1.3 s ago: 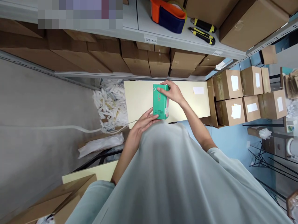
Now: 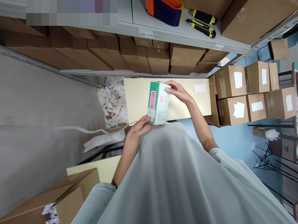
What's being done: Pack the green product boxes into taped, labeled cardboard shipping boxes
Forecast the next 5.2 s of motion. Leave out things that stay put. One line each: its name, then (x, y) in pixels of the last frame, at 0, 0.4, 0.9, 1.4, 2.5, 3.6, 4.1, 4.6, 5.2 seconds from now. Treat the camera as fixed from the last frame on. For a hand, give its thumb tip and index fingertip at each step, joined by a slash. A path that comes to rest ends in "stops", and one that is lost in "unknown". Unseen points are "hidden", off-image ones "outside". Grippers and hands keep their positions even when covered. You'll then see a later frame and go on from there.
green product box: (159, 103) (159, 101) (157, 103) (158, 103) (150, 97) (141, 100) (133, 91) stops
left hand: (153, 118)/(156, 112) (155, 116)/(153, 107) (149, 117)/(153, 112) (154, 117)/(154, 111) (139, 110)/(142, 106) (132, 94)/(132, 90) (128, 100)/(129, 99) (131, 105)/(130, 104) (126, 160)/(125, 160)
right hand: (164, 89)/(163, 87) (160, 89)/(164, 86) (163, 88)/(161, 86) (159, 91)/(162, 88) (148, 100)/(151, 93) (153, 99)/(150, 106) (134, 83)/(139, 78) (135, 84)/(134, 80) (124, 133)/(123, 134)

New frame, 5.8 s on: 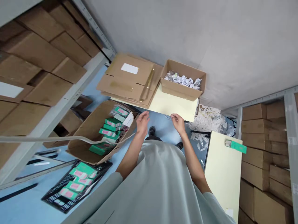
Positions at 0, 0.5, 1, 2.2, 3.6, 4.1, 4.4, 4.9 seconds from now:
brown cardboard shipping box: (127, 76) (127, 76) (125, 78) (192, 82) (244, 194) (260, 201) (263, 198) (264, 197)
left hand: (148, 114)/(147, 112) (102, 105)/(105, 105) (90, 100)/(98, 100) (164, 96)/(164, 92) (246, 172)/(248, 173) (252, 176)/(256, 176) (255, 177)/(262, 179) (258, 181)/(259, 181)

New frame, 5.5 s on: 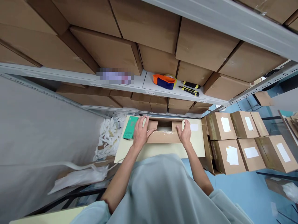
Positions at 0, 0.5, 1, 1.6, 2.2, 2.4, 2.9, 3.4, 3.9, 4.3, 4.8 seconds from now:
orange and blue tape dispenser: (164, 81) (164, 81) (164, 81) (164, 81) (164, 81) (158, 80) (159, 83) (162, 124) (160, 134) (163, 135) (164, 136)
left hand: (155, 128)/(149, 118) (150, 127)/(148, 127) (152, 130)/(149, 130) (154, 132)/(151, 131) (149, 114)/(149, 115) (153, 91)/(153, 88) (151, 105)/(154, 101) (156, 136)/(156, 135) (145, 132)/(146, 125) (149, 133)/(151, 136) (148, 135)/(151, 138)
right hand: (178, 126)/(182, 121) (174, 127)/(178, 128) (177, 130)/(180, 131) (178, 131)/(180, 132) (172, 108)/(172, 105) (162, 86)/(162, 79) (160, 89)/(162, 85) (156, 133)/(158, 126) (158, 144)/(161, 136) (163, 144)/(166, 139) (166, 146)/(168, 142)

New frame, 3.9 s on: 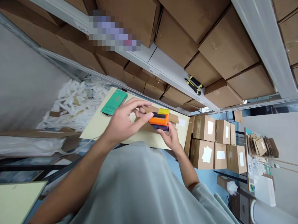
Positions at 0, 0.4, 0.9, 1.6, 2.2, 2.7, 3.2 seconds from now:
brown cardboard shipping box: (161, 116) (161, 116) (161, 116) (161, 116) (161, 116) (161, 116) (146, 111)
orange and blue tape dispenser: (160, 120) (161, 122) (163, 124) (161, 136) (166, 128) (168, 126) (165, 122)
left hand: (151, 113)/(152, 106) (155, 116)/(154, 119) (155, 118)/(155, 122) (134, 142)/(150, 145) (136, 117)/(135, 120) (135, 108)/(130, 112) (135, 110)/(132, 115)
right hand: (155, 130)/(157, 123) (158, 132)/(160, 127) (162, 134)/(163, 130) (163, 143)/(161, 144) (165, 134)/(170, 133) (167, 129)/(172, 128) (162, 122)/(167, 125)

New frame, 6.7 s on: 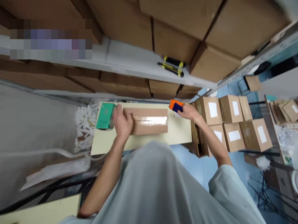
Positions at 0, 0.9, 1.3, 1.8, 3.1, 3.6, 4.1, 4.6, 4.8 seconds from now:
brown cardboard shipping box: (145, 121) (136, 124) (138, 121) (141, 120) (135, 128) (140, 131) (142, 121) (121, 134) (65, 179)
orange and blue tape dispenser: (177, 106) (127, 53) (132, 57) stops
left hand: (131, 111)/(124, 103) (120, 96)/(115, 83) (125, 119)/(121, 114) (130, 116)/(128, 114) (117, 120)/(122, 118) (115, 131)/(122, 132) (119, 126)/(119, 129) (88, 160)/(93, 159) (35, 223)/(51, 213)
right hand: (178, 111)/(181, 110) (132, 60)/(134, 53) (155, 120)/(168, 112) (161, 116)/(162, 114) (158, 117)/(154, 122) (164, 130)/(162, 132) (166, 125)/(166, 129) (158, 124)/(159, 126) (115, 142)/(124, 141)

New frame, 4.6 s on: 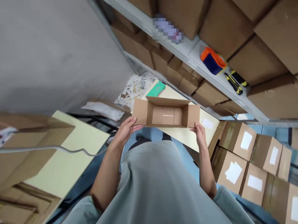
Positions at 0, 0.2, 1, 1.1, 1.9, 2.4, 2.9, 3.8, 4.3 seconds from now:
brown cardboard shipping box: (166, 113) (125, 120) outside outside outside outside outside stops
left hand: (136, 117)/(137, 118) (94, 137)/(100, 137) outside outside outside outside outside outside outside
right hand: (195, 122)/(192, 124) (162, 116)/(164, 119) (7, 175)/(43, 161) outside/(33, 157) outside outside outside outside unknown

